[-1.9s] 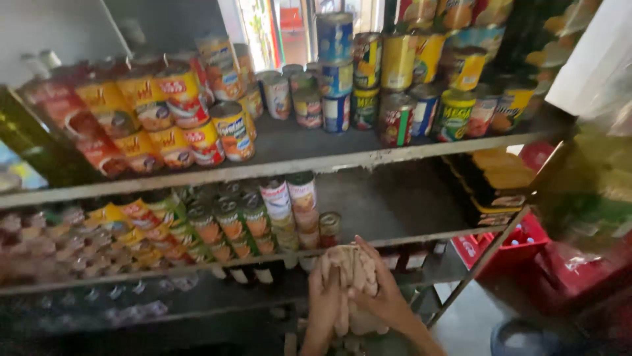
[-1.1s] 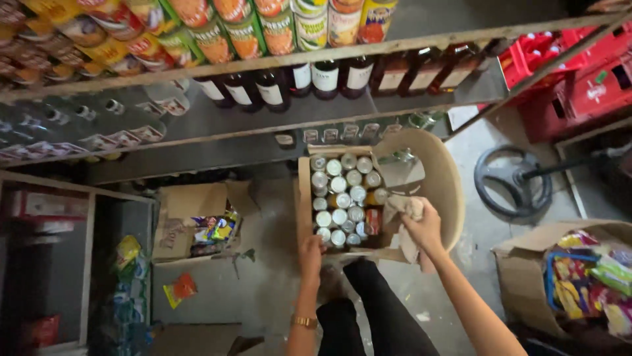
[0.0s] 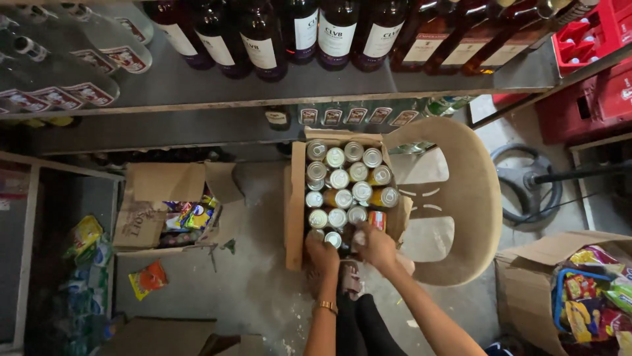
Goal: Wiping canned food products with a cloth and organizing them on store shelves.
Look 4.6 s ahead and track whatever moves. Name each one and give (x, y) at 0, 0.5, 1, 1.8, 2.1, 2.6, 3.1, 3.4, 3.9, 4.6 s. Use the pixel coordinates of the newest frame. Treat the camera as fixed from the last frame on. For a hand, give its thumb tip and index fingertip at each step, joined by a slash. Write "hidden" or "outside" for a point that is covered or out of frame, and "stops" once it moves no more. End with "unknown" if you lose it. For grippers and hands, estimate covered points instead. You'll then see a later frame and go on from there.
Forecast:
beige wiping cloth: (363, 239) (368, 230) (392, 240) outside outside outside outside hidden outside hidden
yellow Wow Ulam menudo can: (316, 237) (320, 218) (350, 219) (466, 307) outside outside outside (417, 310) (424, 331) (427, 335)
left hand: (325, 240)/(313, 229) (324, 235)/(315, 219) (330, 225)/(325, 214) (526, 350)/(493, 285) outside unknown
right hand: (358, 245)/(358, 223) (327, 225)/(318, 199) (369, 232)/(360, 196) outside outside unknown

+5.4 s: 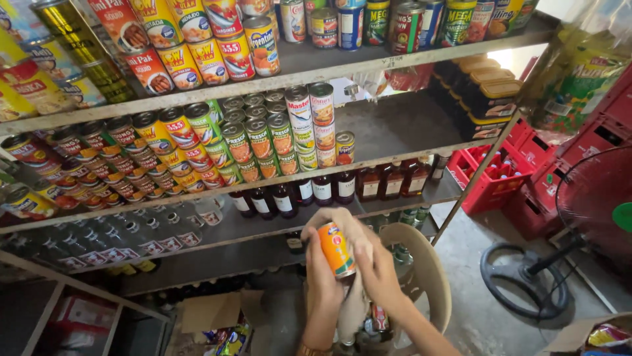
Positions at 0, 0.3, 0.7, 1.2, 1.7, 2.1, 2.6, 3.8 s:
beige wiping cloth: (351, 272) (349, 253) (336, 223) (366, 206) (365, 195) (384, 203) (371, 194) (350, 102)
yellow Wow Ulam menudo can: (336, 249) (341, 265) (337, 240) (333, 215) (340, 206) (337, 203) (343, 189) (314, 32)
left hand: (311, 232)/(331, 227) (325, 243)/(339, 236) (316, 236)/(336, 231) (310, 207)/(333, 203) (319, 201)/(341, 194) (312, 194)/(332, 190) (315, 178)/(337, 177) (311, 53)/(295, 33)
right hand: (356, 247)/(353, 223) (349, 244)/(343, 224) (344, 262)/(336, 244) (366, 237)/(358, 222) (369, 210)/(361, 198) (385, 199)/(378, 187) (372, 163)/(367, 162) (326, 63)/(318, 48)

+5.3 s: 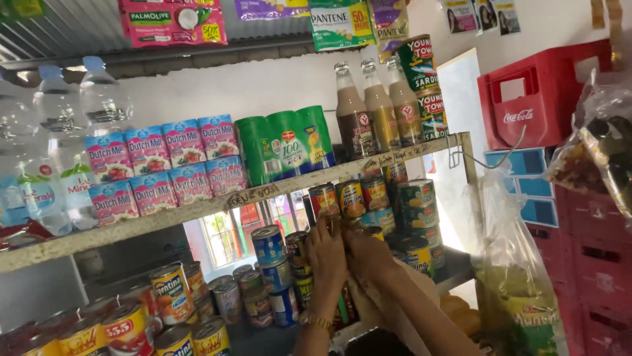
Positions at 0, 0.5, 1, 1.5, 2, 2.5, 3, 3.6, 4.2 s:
beige wiping cloth: (400, 297) (389, 313) outside outside outside outside outside outside outside
yellow Wow Ulam can: hidden (351, 240) (334, 311) outside outside outside outside outside outside
left hand: (337, 241)/(335, 220) (342, 250)/(342, 234) (346, 333)/(336, 307) outside outside outside outside outside outside
right hand: (348, 253)/(345, 227) (352, 254)/(355, 238) (339, 335)/(341, 303) outside outside outside outside outside outside

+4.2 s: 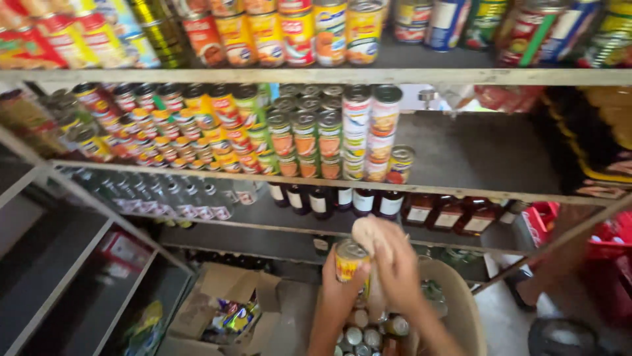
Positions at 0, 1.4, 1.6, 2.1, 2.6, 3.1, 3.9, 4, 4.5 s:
beige wiping cloth: (371, 252) (421, 297) (439, 317) (388, 266) (389, 270) (394, 277) (376, 262) (396, 269) (384, 262)
yellow Wow Ulam can: (351, 261) (388, 288) (384, 287) (371, 263) (368, 255) (369, 260) (374, 268) (375, 269) (365, 267)
left hand: (360, 262)/(357, 250) (407, 309)/(390, 270) (404, 311)/(394, 273) (378, 262)/(384, 255) (353, 241)/(378, 240) (360, 248)/(385, 243) (357, 249)/(379, 249) (356, 251)/(375, 250) (353, 253)/(374, 245)
right hand: (381, 244)/(377, 222) (410, 290)/(407, 277) (402, 303)/(396, 288) (390, 284)/(394, 249) (379, 277)/(388, 253) (380, 272)/(385, 243) (381, 274)/(376, 248) (391, 259)/(387, 239) (384, 271)/(386, 245)

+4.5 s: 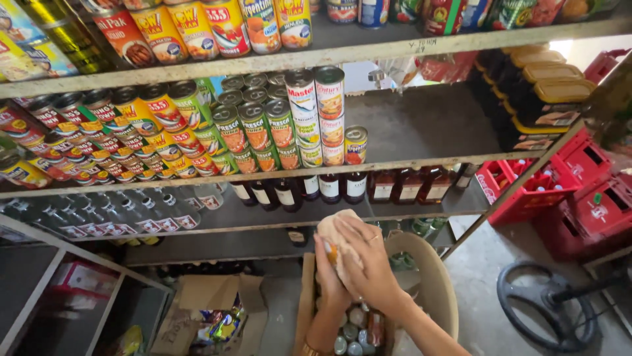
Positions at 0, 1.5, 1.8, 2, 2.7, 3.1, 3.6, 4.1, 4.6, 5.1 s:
beige wiping cloth: (343, 242) (376, 235) (360, 128) (345, 84) (349, 92) (348, 114) (345, 125) (349, 115) (346, 116) (340, 110)
yellow Wow Ulam menudo can: (294, 23) (294, 23) (294, 23) (294, 23) (294, 23) (294, 14) (296, 12) (288, 6) (292, 11) (291, 1)
yellow Wow Ulam can: (331, 252) (324, 159) outside outside outside outside outside outside outside outside
left hand: (318, 240)/(336, 229) (312, 145)/(318, 132) (321, 19)/outside outside outside (295, 28)/(287, 11) (296, 44)/(292, 18) (300, 51)/(298, 29) (309, 56)/(304, 40) (311, 42)/(311, 33)
right hand: (345, 252)/(343, 226) (339, 193)/(334, 163) (320, 53)/(330, 20) outside (322, 8)/outside (317, 41)/(312, 20) (312, 50)/(309, 39) (306, 37)/(302, 26) (308, 46)/(301, 36) (320, 28)/(314, 18)

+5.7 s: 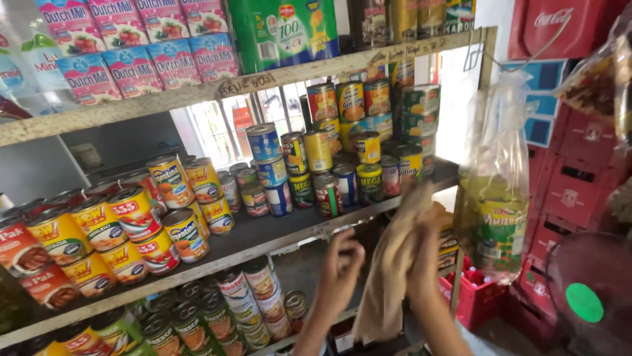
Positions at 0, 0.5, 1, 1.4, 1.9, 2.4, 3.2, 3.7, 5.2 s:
beige wiping cloth: (393, 272) outside outside outside outside outside outside outside outside
left hand: (360, 252)/(353, 236) outside outside outside outside outside outside outside outside
right hand: (430, 228)/(407, 219) outside outside outside outside outside outside outside outside

